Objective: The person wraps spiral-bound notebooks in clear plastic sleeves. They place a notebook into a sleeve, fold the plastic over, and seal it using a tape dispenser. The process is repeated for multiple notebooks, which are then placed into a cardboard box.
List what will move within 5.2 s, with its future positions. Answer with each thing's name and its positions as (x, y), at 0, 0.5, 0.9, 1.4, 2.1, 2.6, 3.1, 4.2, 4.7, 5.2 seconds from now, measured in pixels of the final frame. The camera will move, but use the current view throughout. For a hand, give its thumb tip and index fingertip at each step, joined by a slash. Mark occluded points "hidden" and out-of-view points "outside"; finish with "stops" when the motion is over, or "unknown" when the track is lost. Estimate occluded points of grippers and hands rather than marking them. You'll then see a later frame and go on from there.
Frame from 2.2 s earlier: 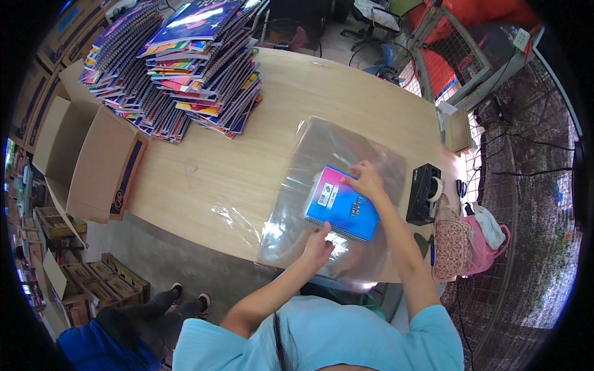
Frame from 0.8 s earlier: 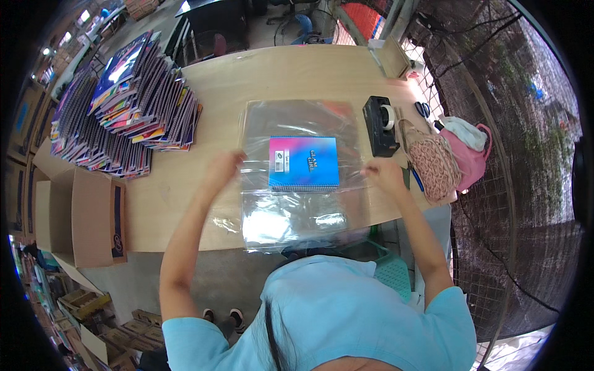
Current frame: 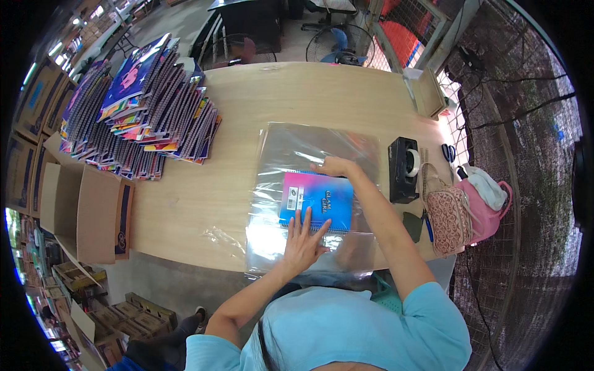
clear plastic wrapping sheet: (316, 190) (315, 191) (315, 188) (315, 191) (317, 197) (320, 201) (319, 204) (317, 206) (320, 204) (315, 202)
left hand: (329, 250)/(331, 222) (325, 257)/(330, 232) (326, 255)/(330, 231) (326, 246)/(324, 220) (328, 238)/(322, 217) (324, 232)/(317, 213) (305, 232)/(310, 215) (305, 233)/(309, 218) (288, 225)/(282, 205) (320, 244)/(288, 218)
right hand: (309, 168)/(324, 173) (322, 154)/(321, 147) (325, 147)/(324, 144) (327, 154)/(325, 150) (321, 216)/(315, 213) (320, 222)/(315, 213) (332, 230)/(329, 208) (374, 205)/(371, 194) (323, 223)/(349, 193) (324, 201)/(333, 166)

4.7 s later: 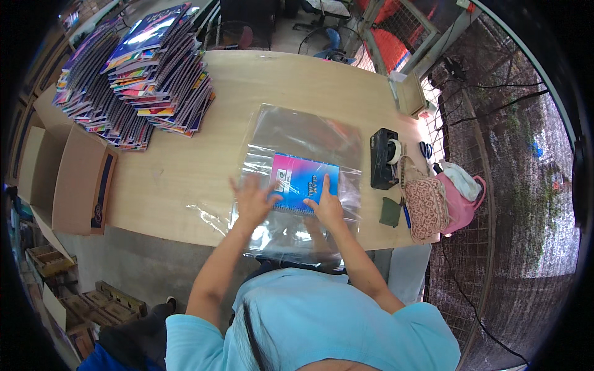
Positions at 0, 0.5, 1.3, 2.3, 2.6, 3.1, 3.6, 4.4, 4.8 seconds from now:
blue and pink spiral notebook bundle: (304, 184) (305, 185) (308, 195) (309, 189) (305, 190) (309, 191) (305, 189) (314, 186) (312, 186)
clear plastic wrapping sheet: (304, 184) (301, 179) (308, 196) (309, 189) (305, 190) (309, 191) (304, 188) (313, 186) (312, 186)
piece of clear tape: hidden hidden hidden hidden hidden hidden hidden (392, 174) (351, 200)
left hand: (273, 200)/(270, 180) (306, 218)/(275, 192) (303, 214)/(286, 199) (289, 227)/(312, 198) (327, 217)/(335, 211) (280, 229)/(314, 204) (288, 234)/(311, 201) stops
right hand: (306, 202)/(332, 175) (309, 179)/(319, 148) (333, 197)/(345, 180) (317, 195)/(319, 187) (317, 193)/(317, 185) (335, 193)/(341, 185) (309, 194)/(312, 133) (392, 173)/(390, 176) (366, 185)/(363, 183)

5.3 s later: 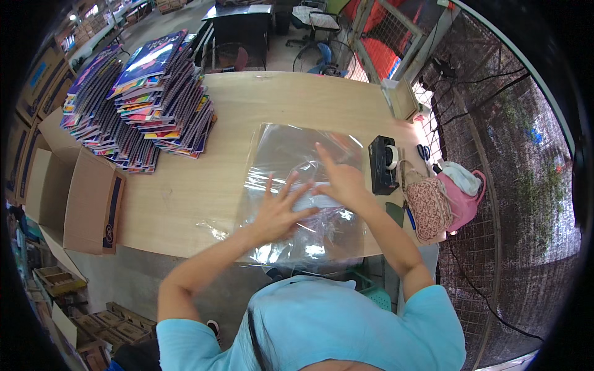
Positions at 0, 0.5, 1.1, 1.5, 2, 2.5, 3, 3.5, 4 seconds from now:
piece of clear tape: hidden hidden hidden hidden hidden hidden hidden (379, 197) (315, 212)
left hand: (308, 225)/(317, 211) (307, 162)/(292, 131) (305, 201)/(295, 199) (301, 198)/(298, 187) (300, 203)/(301, 199) (297, 219)/(308, 196) (306, 214)/(313, 181) (307, 213)/(313, 182) (312, 215)/(312, 183)
right hand: (321, 193)/(324, 147) (366, 201)/(369, 179) (328, 199)/(335, 196) (325, 192)/(324, 178) (317, 215)/(315, 212) (314, 221)/(313, 218) (393, 181)/(396, 178) (379, 197)/(376, 200) (312, 214)/(315, 221)

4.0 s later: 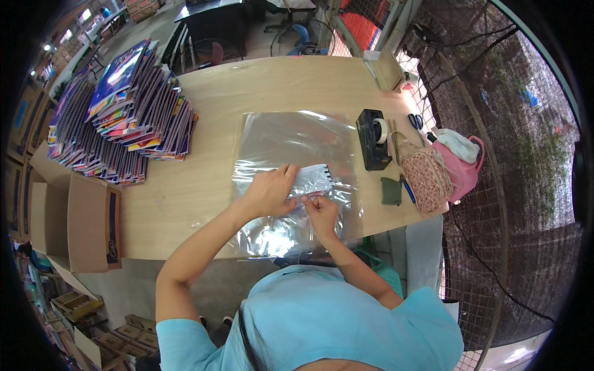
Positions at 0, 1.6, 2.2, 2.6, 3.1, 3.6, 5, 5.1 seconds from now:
blue and pink spiral notebook bundle: (303, 182) (306, 199) (306, 195) (305, 197) (303, 196) (304, 200) (306, 194) (307, 193)
clear plastic wrapping sheet: (303, 182) (306, 197) (308, 195) (305, 197) (303, 196) (304, 200) (306, 194) (307, 193)
left hand: (300, 201)/(295, 168) (291, 232)/(288, 210) (263, 221)/(293, 200) (269, 224)/(296, 206) (269, 225)/(309, 209) (289, 266)/(301, 253) (280, 238)/(297, 206) (282, 237)/(296, 206)
right hand: (303, 200)/(307, 206) (343, 141)/(354, 126) (341, 178)/(338, 176) (325, 193)/(324, 188) (305, 205)/(309, 198) (301, 203)/(296, 146) (385, 160)/(385, 166) (383, 163)/(380, 167)

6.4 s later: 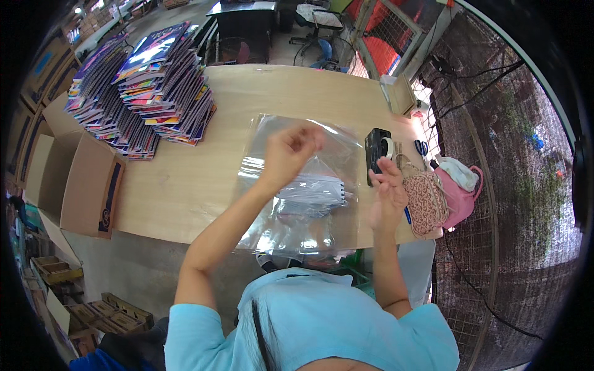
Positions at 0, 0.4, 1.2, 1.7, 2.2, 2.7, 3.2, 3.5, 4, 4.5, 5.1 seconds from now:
blue and pink spiral notebook bundle: (312, 194) (312, 191) (312, 194) (312, 190) (312, 189) (320, 191) (318, 189) (320, 189) (321, 189) (320, 196) (39, 124)
clear plastic wrapping sheet: (312, 194) (312, 191) (312, 190) (312, 190) (312, 189) (320, 191) (318, 189) (320, 189) (321, 189) (320, 196) (39, 124)
piece of clear tape: hidden hidden hidden hidden hidden hidden (387, 187) (360, 206) (318, 209) hidden hidden
left hand: (315, 155)/(313, 126) (300, 201)/(291, 188) (299, 191)/(296, 173) (294, 190)/(295, 188) (297, 193)/(308, 166) (304, 209)/(313, 179) (303, 205)/(311, 175) (304, 204)/(313, 174) (312, 204)/(316, 176) (314, 269)/(334, 253) (72, 222)/(51, 230)
right hand: (375, 187)/(377, 173) (319, 202)/(330, 195) (327, 191)/(324, 178) (315, 198)/(311, 194) (318, 214)/(312, 202) (398, 167)/(400, 167) (384, 186)/(382, 186) (369, 195)/(366, 197) (312, 210)/(316, 216) (345, 203)/(325, 195) (55, 123)/(59, 89)

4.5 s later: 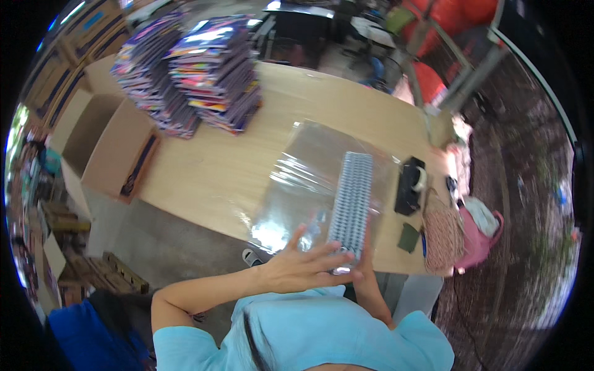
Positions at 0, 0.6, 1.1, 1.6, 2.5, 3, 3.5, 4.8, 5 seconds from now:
blue and pink spiral notebook bundle: (349, 211) (79, 81) (99, 157) (83, 146) (90, 151) (90, 151) (90, 151) hidden hidden
clear plastic wrapping sheet: (349, 211) (79, 81) (99, 157) (83, 146) (90, 151) (90, 151) (90, 151) hidden hidden
purple spiral notebook bundle: (210, 39) (210, 39) (210, 39) (210, 39) (229, 39) (249, 35) (251, 36) (347, 204) (336, 201)
left hand: (327, 280)/(350, 269) (95, 181)/(71, 182) (111, 180)/(98, 174) (99, 179)/(85, 173) (209, 31)/(199, 41) (226, 28)/(224, 38) (230, 26)/(219, 25) (329, 222)/(316, 181) (326, 218)/(313, 174)
right hand: (370, 223)/(352, 211) (99, 83)/(108, 51) (114, 158)/(100, 142) (84, 158)/(72, 149) (233, 32)/(244, 41) (258, 27)/(258, 37) (257, 32)/(257, 37) (356, 224)/(383, 189) (342, 217)/(370, 184)

